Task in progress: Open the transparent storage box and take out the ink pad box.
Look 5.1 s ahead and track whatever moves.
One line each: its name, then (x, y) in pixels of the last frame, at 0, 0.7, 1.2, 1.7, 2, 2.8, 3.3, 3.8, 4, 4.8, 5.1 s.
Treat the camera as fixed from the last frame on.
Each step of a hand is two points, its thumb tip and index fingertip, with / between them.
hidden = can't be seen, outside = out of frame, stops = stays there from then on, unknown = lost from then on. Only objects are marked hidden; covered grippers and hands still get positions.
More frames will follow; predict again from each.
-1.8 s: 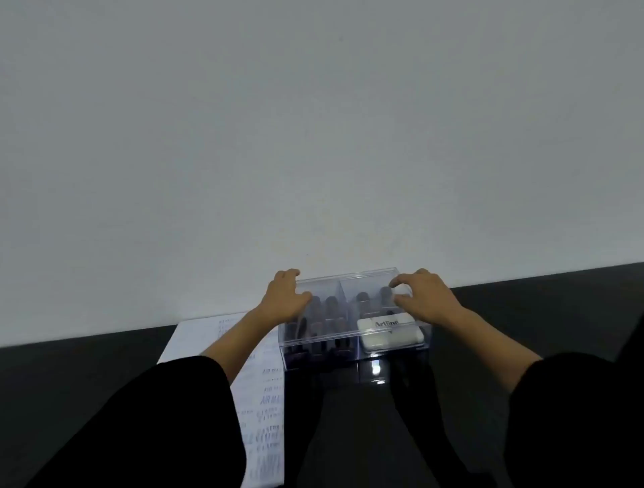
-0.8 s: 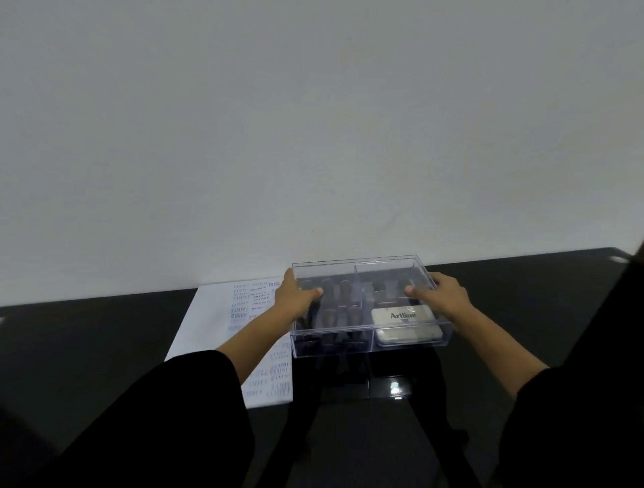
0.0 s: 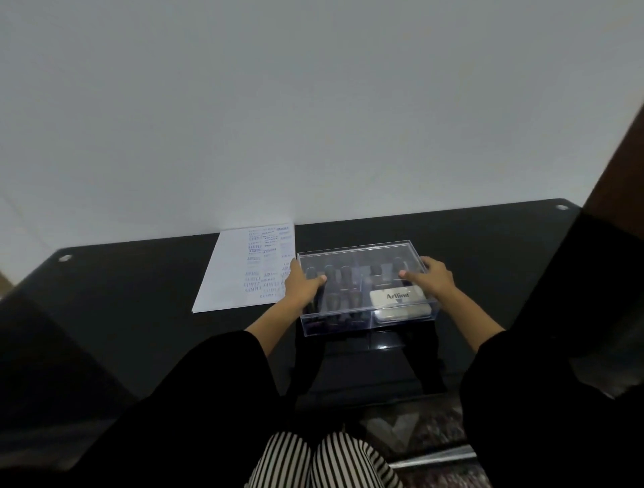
transparent storage box lid: (363, 277) (361, 268) (350, 226) (345, 235) (349, 243) stops
stack of stamped white paper: (250, 265) (250, 265) (250, 265) (250, 265) (250, 265) (250, 265) (250, 265) (254, 269) (255, 270) (240, 248) (233, 256)
left hand: (325, 276)/(298, 257) (314, 265)/(296, 248) (299, 224)/(299, 229) (307, 229)/(299, 227) (310, 235)/(298, 230) (286, 225)/(289, 228) (208, 234)/(210, 237) (214, 251)/(204, 251) (213, 251)/(203, 252) (202, 238)/(201, 228) (193, 238)/(190, 233)
right hand: (400, 274)/(412, 262) (399, 259)/(409, 257) (390, 214)/(400, 213) (376, 224)/(387, 226) (375, 236)/(392, 235) (367, 221)/(375, 215) (288, 228)/(291, 232) (279, 239)/(290, 239) (280, 241)/(289, 239) (269, 246)/(278, 245) (269, 241)/(273, 230)

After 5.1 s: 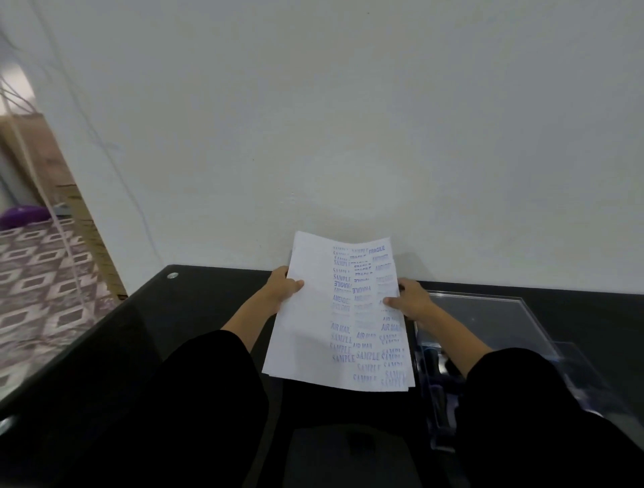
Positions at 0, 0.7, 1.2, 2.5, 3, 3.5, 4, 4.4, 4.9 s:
stack of stamped white paper: (341, 312) (342, 398) (341, 418) stops
Artline ink pad with white lid: (576, 432) (576, 432) (576, 432) (576, 432) (576, 432) (562, 434) (555, 431) stops
left hand: (301, 283)/(296, 276) (293, 362)/(283, 332) (290, 382)/(286, 356) (516, 370)/(519, 366) (542, 412)/(533, 380) (535, 412)/(534, 376) (537, 412)/(535, 375) (544, 412)/(532, 375) (564, 449)/(530, 376)
right hand: (384, 301)/(387, 288) (401, 383)/(409, 372) (407, 401)/(403, 401) (590, 398)/(592, 387) (597, 420)/(596, 416) (581, 412)/(581, 401) (565, 409)/(569, 400) (566, 409)/(564, 400) (565, 418)/(563, 399)

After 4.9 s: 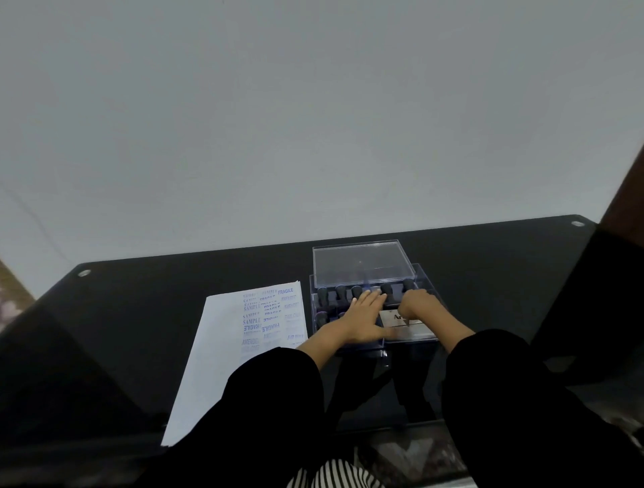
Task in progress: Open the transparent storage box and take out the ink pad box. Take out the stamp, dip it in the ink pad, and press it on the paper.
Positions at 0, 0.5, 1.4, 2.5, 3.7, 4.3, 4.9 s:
Artline ink pad with white lid: (406, 325) (407, 318) (400, 294) (378, 377) (376, 370) (376, 371) (372, 373)
left hand: (397, 331)/(383, 291) (392, 340)/(385, 291) (390, 333)/(381, 273) (368, 412)/(362, 355) (337, 342)/(336, 345) (326, 342)/(334, 338) (341, 299)/(352, 301)
right hand: (408, 314)/(412, 304) (412, 292)/(415, 287) (415, 278)/(418, 266) (395, 410)/(392, 356) (399, 337)/(394, 321) (401, 337)/(388, 317) (417, 294)/(405, 292)

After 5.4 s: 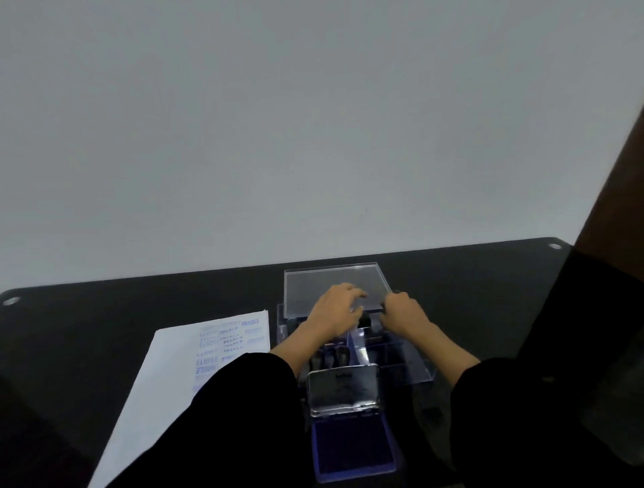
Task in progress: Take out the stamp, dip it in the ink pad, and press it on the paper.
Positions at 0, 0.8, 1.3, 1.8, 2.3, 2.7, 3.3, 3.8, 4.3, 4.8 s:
black stamp with blue top: hidden (382, 310) (379, 296) (356, 384) (348, 418) (342, 419) hidden hidden hidden hidden
left hand: (361, 303)/(365, 289) (355, 303)/(357, 281) (338, 297)/(344, 277) (309, 407)/(323, 382) (329, 478)/(307, 414) (323, 475)/(308, 415) (318, 473)/(307, 413) outside/(305, 416) outside/(304, 416) (317, 487)/(304, 417)
right hand: (384, 312)/(386, 307) (383, 306)/(384, 297) (372, 300)/(376, 283) (341, 394)/(349, 374) (337, 425)/(340, 404) (338, 420)/(335, 403) (342, 437)/(346, 423) (340, 417)/(341, 417) (339, 421)/(337, 417) (341, 425)/(338, 418)

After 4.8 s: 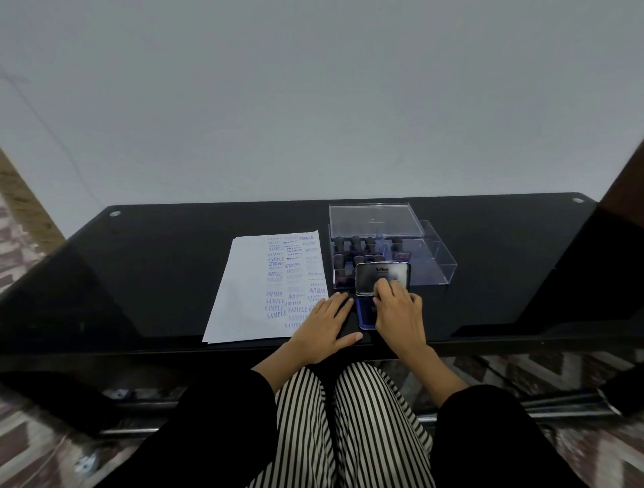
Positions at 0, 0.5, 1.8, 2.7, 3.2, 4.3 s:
black stamp with blue top: hidden hidden (386, 310) (380, 294) (379, 295) (295, 248)
left hand: (361, 332)/(351, 295) (360, 333)/(351, 295) (360, 331)/(351, 295) (359, 331)/(351, 296) (359, 331)/(351, 296) (255, 266)/(258, 252)
right hand: (380, 299)/(377, 295) (381, 310)/(380, 304) (382, 314)/(381, 313) (377, 297)/(377, 291) (376, 297)/(377, 292) (284, 236)/(292, 239)

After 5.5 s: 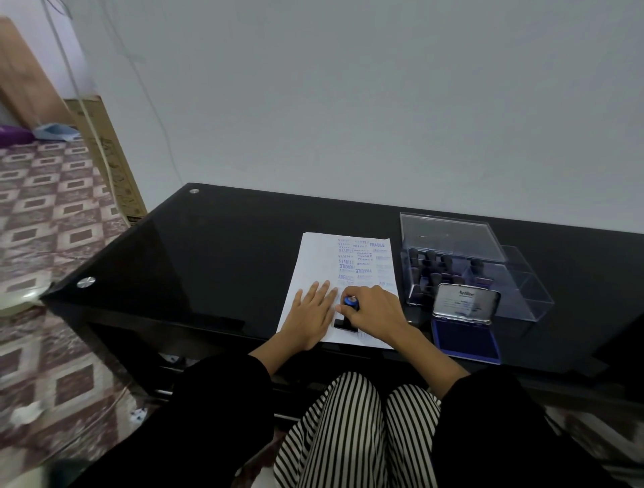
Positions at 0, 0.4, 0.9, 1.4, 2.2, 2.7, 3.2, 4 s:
black stamp with blue top: (348, 313) (345, 318) (344, 320) (345, 318) (344, 321) (345, 320) (346, 316) (384, 313)
right hand: (338, 298)/(341, 295) (336, 306)/(344, 309) (336, 312)/(349, 317) (335, 308)/(344, 309) (335, 314)/(345, 314) (335, 312)/(345, 313) (335, 304)/(341, 302) (380, 300)/(383, 302)

